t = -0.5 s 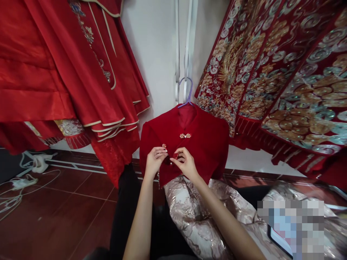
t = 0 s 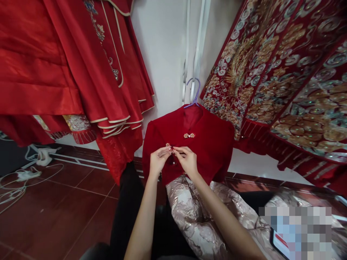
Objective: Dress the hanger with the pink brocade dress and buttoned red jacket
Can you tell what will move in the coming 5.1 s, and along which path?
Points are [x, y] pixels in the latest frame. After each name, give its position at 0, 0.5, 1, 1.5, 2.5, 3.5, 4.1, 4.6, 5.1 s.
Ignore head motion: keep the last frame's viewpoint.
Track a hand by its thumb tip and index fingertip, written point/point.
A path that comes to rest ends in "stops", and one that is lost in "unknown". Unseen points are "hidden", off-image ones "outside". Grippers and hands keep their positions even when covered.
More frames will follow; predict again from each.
left hand: [172, 153]/[171, 148] [169, 150]/[170, 148] [168, 156]/[168, 153] [175, 170]/[176, 168] [174, 173]/[175, 169] [176, 171]/[176, 169] [169, 167]/[169, 164] [178, 171]/[175, 169] [180, 172]/[174, 170]
right hand: [176, 151]/[174, 148] [175, 149]/[173, 146] [180, 152]/[177, 151] [184, 177]/[185, 173] [179, 168]/[181, 167] [180, 168]/[180, 167] [192, 158]/[191, 158] [180, 169]/[179, 167] [179, 169]/[179, 168]

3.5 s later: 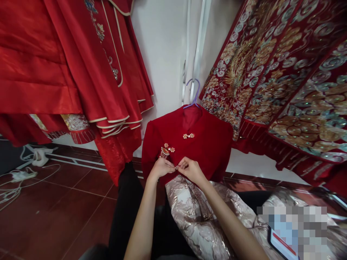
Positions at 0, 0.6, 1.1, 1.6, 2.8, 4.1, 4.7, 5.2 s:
red jacket with gold clasps: [188, 146] [188, 145] [188, 145] [188, 145] [190, 145] [191, 126] [193, 126] [197, 133]
pink brocade dress: [197, 218] [197, 218] [197, 218] [197, 218] [197, 218] [197, 218] [197, 218] [200, 195]
left hand: [176, 171]/[175, 169] [169, 167]/[168, 164] [178, 171]/[174, 169] [180, 171]/[173, 170] [188, 140]/[187, 137] [164, 126]/[164, 126] [156, 121]/[157, 124] [161, 118]/[161, 118]
right hand: [179, 168]/[180, 167] [191, 158]/[190, 158] [179, 169]/[179, 167] [178, 169]/[179, 168] [198, 186]/[197, 181] [208, 129]/[221, 125] [217, 125]/[223, 130] [216, 135]/[231, 137]

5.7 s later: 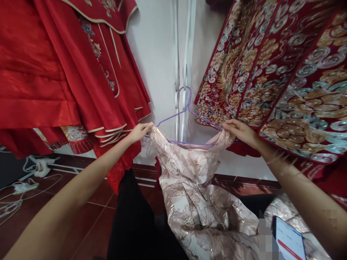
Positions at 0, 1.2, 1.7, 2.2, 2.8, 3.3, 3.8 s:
left hand: [153, 125]/[150, 133] [166, 133]/[166, 135] [166, 134]/[167, 136] [167, 136]/[168, 139] [147, 142]/[145, 140] [146, 142]/[145, 140] [161, 126]/[161, 123]
right hand: [221, 125]/[222, 126] [239, 145]/[238, 145] [238, 148]/[237, 146] [233, 133]/[231, 132] [217, 124]/[218, 125] stops

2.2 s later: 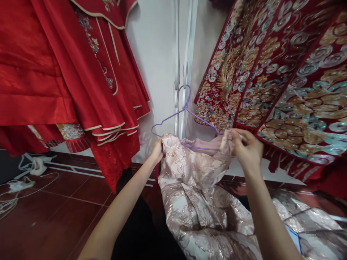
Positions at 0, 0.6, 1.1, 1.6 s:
left hand: [166, 136]/[167, 139] [145, 142]/[143, 139] [144, 142]/[143, 140] [159, 125]/[160, 123]
right hand: [232, 133]/[230, 132] [217, 124]/[218, 125] stops

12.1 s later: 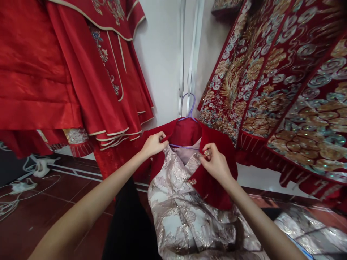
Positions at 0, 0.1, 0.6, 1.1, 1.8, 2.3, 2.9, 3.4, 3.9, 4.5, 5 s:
red jacket with gold clasps: [190, 138] [188, 137] [189, 141] [190, 140] [190, 150] [189, 152] [188, 152] [188, 151] [187, 154] [188, 154] [184, 157]
left hand: [167, 141]/[165, 141] [161, 140]/[160, 140] [171, 150]/[168, 141] [157, 154]/[155, 149] [178, 153]/[179, 152] [180, 155]/[180, 153] [182, 155]/[179, 157] [183, 155]/[182, 155] [179, 161]/[175, 154] [157, 172]/[158, 171] [178, 187]/[176, 184]
right hand: [202, 157]/[205, 151] [210, 157]/[213, 152] [189, 156]/[189, 154] [198, 156]/[195, 145] [185, 150]/[182, 147] [186, 151]/[182, 148] [185, 151]/[190, 146] [184, 152]/[190, 144] [192, 159]/[193, 152] [183, 179]/[181, 170] [186, 176]/[186, 170]

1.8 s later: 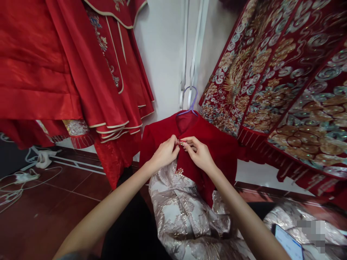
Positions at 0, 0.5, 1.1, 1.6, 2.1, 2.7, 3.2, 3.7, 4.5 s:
red jacket with gold clasps: [190, 144] [188, 146] [187, 146] [187, 145] [186, 148] [187, 148] [184, 151] stops
left hand: [178, 147]/[179, 146] [179, 149]/[179, 147] [181, 149]/[178, 150] [182, 149]/[181, 149] [178, 154]/[174, 148] [156, 165]/[157, 164] [177, 179]/[175, 177] [181, 177]/[184, 170] [161, 161]/[158, 157]
right hand: [185, 144]/[182, 141] [185, 145]/[182, 142] [185, 145]/[190, 140] [183, 146]/[190, 138] [191, 153]/[192, 146] [181, 173]/[180, 164] [185, 169]/[184, 163] [178, 172]/[179, 165] [169, 162]/[167, 158]

